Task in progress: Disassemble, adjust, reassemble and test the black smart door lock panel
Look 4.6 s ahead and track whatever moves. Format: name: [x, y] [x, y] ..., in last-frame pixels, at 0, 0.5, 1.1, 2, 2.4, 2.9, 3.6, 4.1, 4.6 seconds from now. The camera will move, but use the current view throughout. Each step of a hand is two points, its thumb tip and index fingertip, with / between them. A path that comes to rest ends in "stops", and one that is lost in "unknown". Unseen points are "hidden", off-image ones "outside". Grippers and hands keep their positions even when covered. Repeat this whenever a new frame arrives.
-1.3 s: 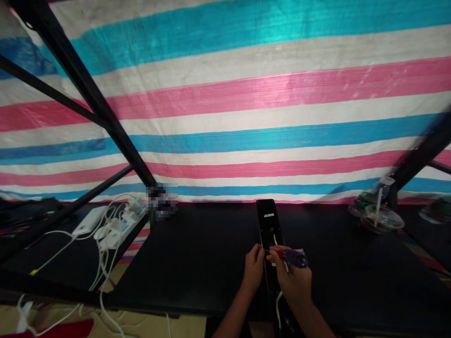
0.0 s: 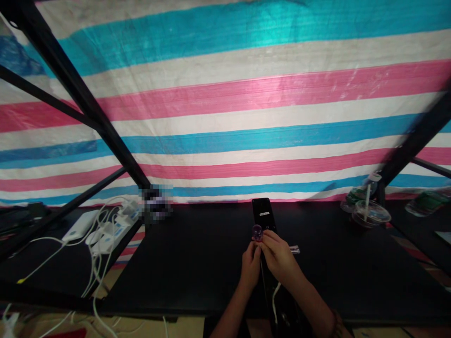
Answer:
purple-handled screwdriver: [257, 237] [269, 242] [268, 237] [266, 237] [273, 227] [270, 236] [269, 232] [265, 233] [278, 230]
right hand: [261, 242]/[252, 244] [266, 246]/[257, 246] [265, 243]/[258, 242] [262, 244]/[257, 243] [269, 236]/[263, 237] [268, 243]/[261, 247] [263, 238]/[261, 238] [262, 240]/[260, 240] [269, 236]/[266, 236]

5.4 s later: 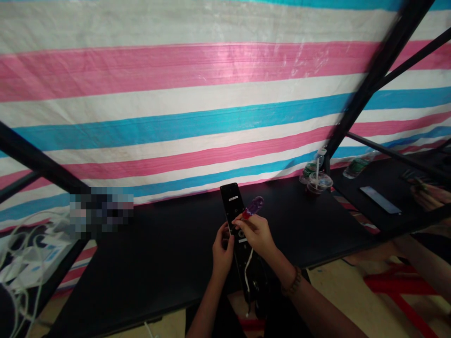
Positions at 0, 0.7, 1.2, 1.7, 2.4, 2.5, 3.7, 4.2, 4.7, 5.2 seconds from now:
purple-handled screwdriver: [246, 215] [244, 219] [241, 221] [243, 215] [243, 217] [242, 217] [233, 219] [238, 218] stops
right hand: [237, 222]/[234, 223] [236, 224]/[233, 226] [235, 227]/[230, 230] [237, 222]/[231, 224] [237, 224]/[230, 226] [237, 224]/[230, 226] [228, 227]/[225, 228] [232, 225]/[227, 228] [233, 225]/[228, 230] [233, 227]/[228, 232]

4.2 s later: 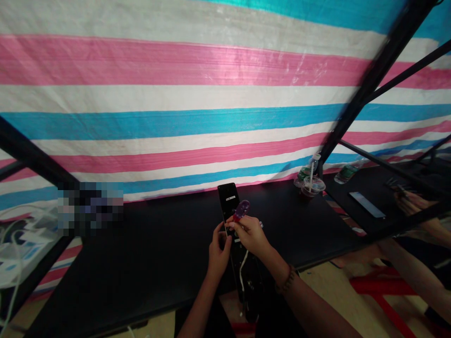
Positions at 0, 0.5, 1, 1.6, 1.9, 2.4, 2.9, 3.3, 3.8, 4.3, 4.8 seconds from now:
purple-handled screwdriver: [237, 216] [237, 218] [236, 219] [228, 218] [235, 216] [236, 217] [229, 220] [233, 219] [237, 214] [256, 211] [268, 184]
left hand: [230, 236]/[224, 224] [230, 236]/[224, 224] [230, 236]/[224, 224] [230, 236]/[224, 224] [230, 236]/[224, 224] [230, 236]/[223, 224] [230, 237]/[224, 225] [230, 236]/[224, 225] [230, 236]/[224, 225] [227, 239]/[225, 230] [214, 239]/[216, 238]
right hand: [231, 223]/[225, 226] [232, 224]/[226, 228] [231, 225]/[226, 230] [228, 225]/[225, 229] [232, 224]/[226, 225] [234, 224]/[227, 225] [228, 227]/[223, 229] [226, 225]/[225, 226] [235, 222]/[227, 223] [244, 218]/[240, 220] [256, 183]/[249, 187]

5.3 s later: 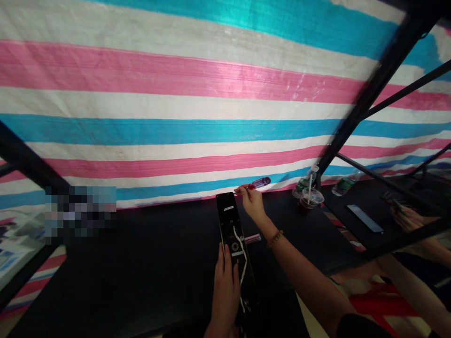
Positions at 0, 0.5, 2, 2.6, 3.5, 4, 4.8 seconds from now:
purple-handled screwdriver: [248, 187] [238, 176] [239, 175] [241, 175] [267, 232] [281, 241] [278, 231]
left hand: [232, 263]/[226, 244] [231, 265]/[225, 246] [231, 265]/[225, 246] [230, 265]/[225, 246] [235, 271]/[229, 279] [218, 269]/[215, 268] [208, 255]/[206, 249]
right hand: [242, 187]/[236, 192] [234, 183]/[232, 184] [235, 181]/[232, 182] [238, 182]/[233, 183] [259, 236]/[255, 239] [275, 242]/[270, 244] [248, 224]/[246, 215]

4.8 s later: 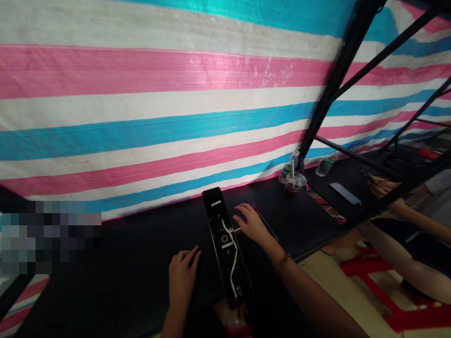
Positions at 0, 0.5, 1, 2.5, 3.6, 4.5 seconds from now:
black smart door lock panel: [225, 245] [219, 257] [227, 247] [227, 245] [227, 252] [226, 247]
black metal back plate: [226, 244] [228, 244] [314, 244] [265, 234] [263, 229] [263, 229]
left hand: [199, 252]/[198, 247] [211, 276]/[211, 262] [225, 241]/[225, 234] [210, 211]/[211, 213] [212, 251]/[212, 246] [221, 252]/[215, 242]
right hand: [236, 216]/[233, 208] [224, 218]/[215, 217] [314, 271]/[304, 262] [258, 210]/[257, 209] [210, 227]/[209, 227] [223, 212]/[220, 211]

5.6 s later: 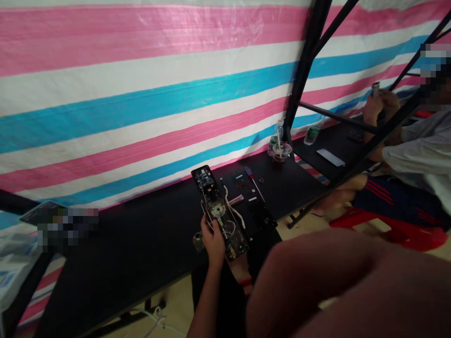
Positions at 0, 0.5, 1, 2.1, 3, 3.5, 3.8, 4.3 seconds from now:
white connector cable: [232, 207] [232, 207] [232, 207] [218, 188] [208, 192] [208, 192] [208, 192] hidden

